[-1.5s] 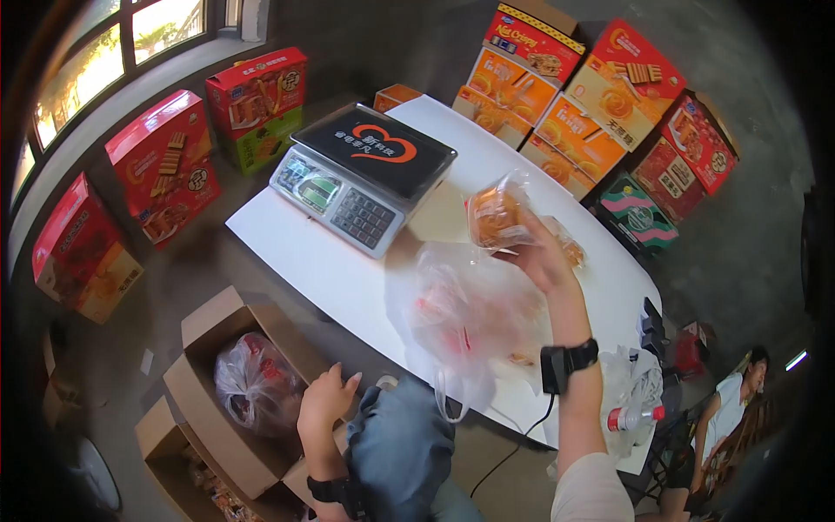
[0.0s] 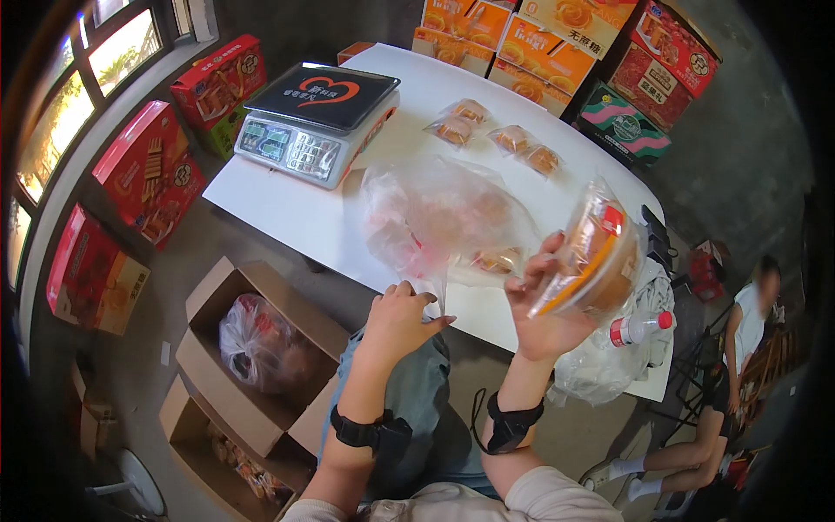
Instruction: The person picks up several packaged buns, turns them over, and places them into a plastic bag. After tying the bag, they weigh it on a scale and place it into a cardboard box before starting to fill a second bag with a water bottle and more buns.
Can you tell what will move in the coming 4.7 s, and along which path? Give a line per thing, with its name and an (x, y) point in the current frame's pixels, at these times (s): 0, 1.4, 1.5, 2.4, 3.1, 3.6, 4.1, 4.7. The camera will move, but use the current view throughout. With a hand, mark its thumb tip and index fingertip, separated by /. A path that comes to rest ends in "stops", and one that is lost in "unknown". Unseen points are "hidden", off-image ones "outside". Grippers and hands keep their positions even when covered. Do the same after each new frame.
packaged bun: (595, 258) (455, 258) hidden hidden hidden hidden hidden hidden
packaged bun: (451, 130) (451, 130) (451, 130) (450, 126) (421, 127) (423, 259) (437, 307) (434, 309)
translucent plastic bag with red print: (441, 222) (445, 230) (437, 227) (420, 221) stops
left hand: (449, 318)/(429, 301) (411, 307)/(415, 282) (423, 314)/(426, 290) (293, 262)/(306, 258) (307, 261)/(323, 258) (376, 299)/(392, 291) (399, 316)/(401, 300) (393, 313)/(397, 296)
right hand: (619, 294)/(582, 225) (449, 273)/(460, 230) (435, 252)/(442, 213) (441, 138)/(448, 110) (451, 116)/(421, 118) (467, 287)/(430, 252) (498, 326)/(479, 269) (488, 332)/(477, 273)

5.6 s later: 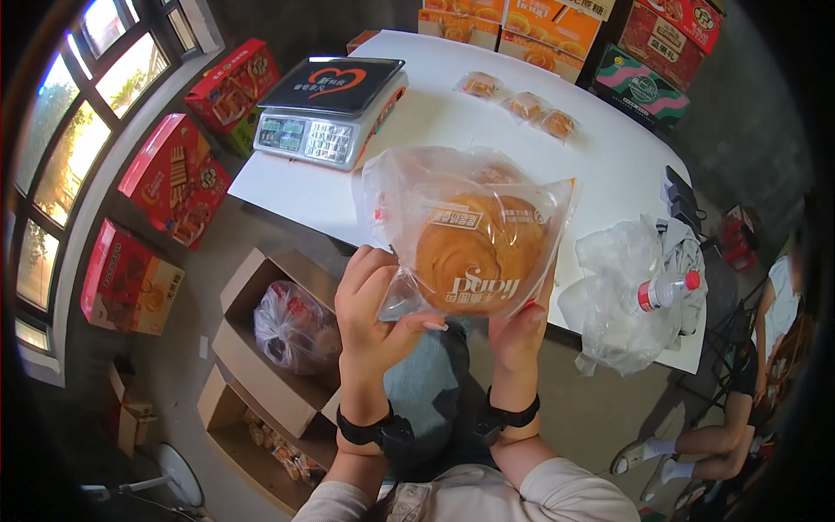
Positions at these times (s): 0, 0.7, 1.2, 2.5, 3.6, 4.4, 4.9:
packaged bun: (478, 252) (481, 263) (516, 266) (482, 308) (545, 322) (589, 265) (593, 267)
translucent plastic bag with red print: (424, 180) (424, 180) (424, 180) (424, 180) (424, 180) (450, 209) (449, 201)
left hand: (458, 328)/(398, 279) (452, 323)/(411, 290) (356, 346)/(381, 309) (393, 329)/(418, 290) (448, 307)/(444, 299) (497, 277)/(493, 257) (474, 226)/(467, 239)
right hand: (547, 312)/(534, 225) (468, 355)/(551, 235) (570, 317)/(534, 231) (514, 349)/(542, 255) (586, 309)/(569, 258) (608, 285)/(584, 262) (612, 286)/(586, 265)

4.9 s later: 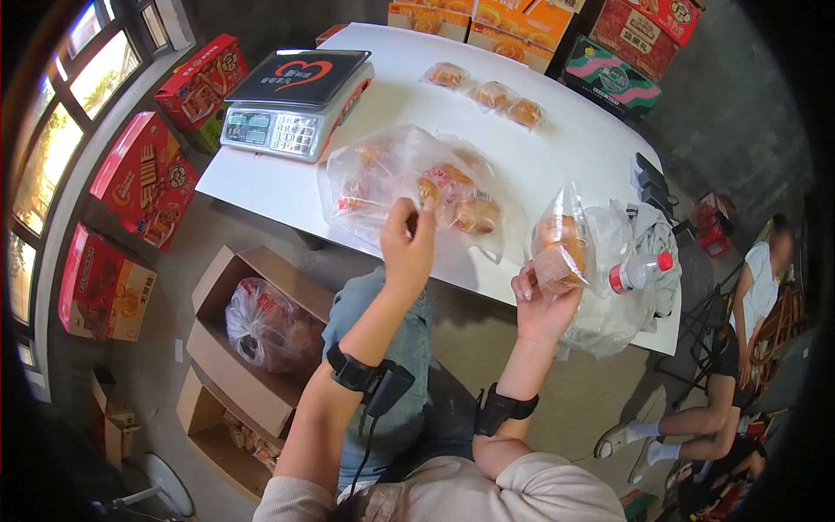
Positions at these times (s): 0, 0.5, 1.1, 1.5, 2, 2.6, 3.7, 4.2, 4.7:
packaged bun: (560, 248) (538, 244) (493, 252) (466, 245) (411, 183) hidden hidden hidden hidden
packaged bun: (491, 95) (491, 95) (491, 95) (491, 95) (491, 95) (485, 88) (490, 109) (497, 164) (477, 190)
translucent plastic bag with red print: (411, 187) (407, 184) (409, 184) (399, 182) (377, 163) (368, 141) (391, 162) (392, 173) (379, 182)
left hand: (436, 210)/(430, 223) (398, 204)/(402, 216) (394, 202)/(400, 216) (389, 204)/(395, 209) (356, 204)/(366, 205) (303, 218)/(316, 216) (341, 220)/(354, 224) (361, 224)/(379, 233) (341, 226)/(360, 223)
right hand: (581, 267)/(553, 246) (565, 260)/(538, 239) (542, 250)/(523, 228) (503, 238)/(491, 222) (418, 199)/(437, 169) (484, 88)/(501, 68) (535, 116)/(494, 96) (543, 215)/(495, 144) (555, 218)/(501, 171)

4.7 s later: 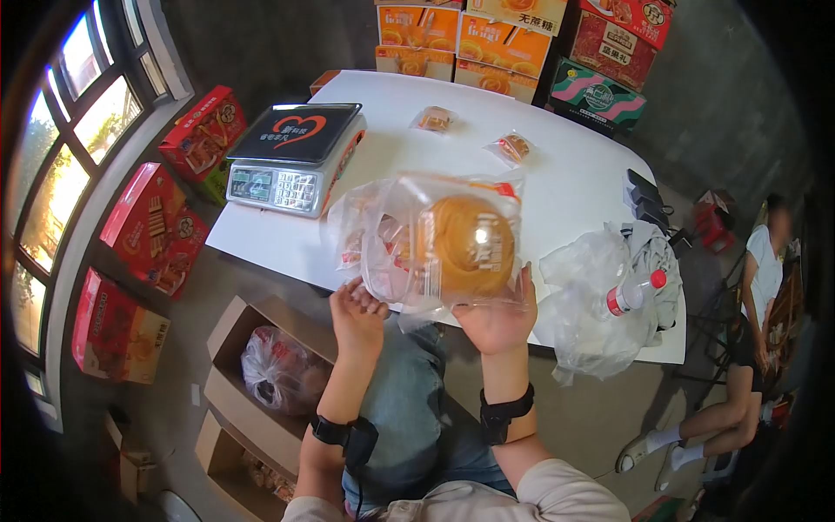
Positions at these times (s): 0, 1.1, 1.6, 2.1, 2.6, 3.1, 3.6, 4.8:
packaged bun: (463, 245) (435, 313) (435, 308) (439, 295) (422, 326) (447, 311) (419, 335) (391, 253)
translucent plastic bag with red print: (376, 241) (414, 240) (410, 240) (405, 238) stops
left hand: (345, 284)/(362, 279) (381, 309)/(395, 311) (381, 301)/(402, 306) (352, 294)/(406, 295) (359, 297)/(394, 299) (345, 301)/(379, 301) (418, 360)/(401, 306) (378, 310)/(366, 273)
right hand: (532, 267)/(481, 229) (516, 284)/(450, 280) (473, 296)/(449, 274) (460, 325)/(483, 269) (434, 368)/(452, 358) (452, 342)/(473, 332) (444, 342)/(458, 297) (406, 257)/(410, 233)

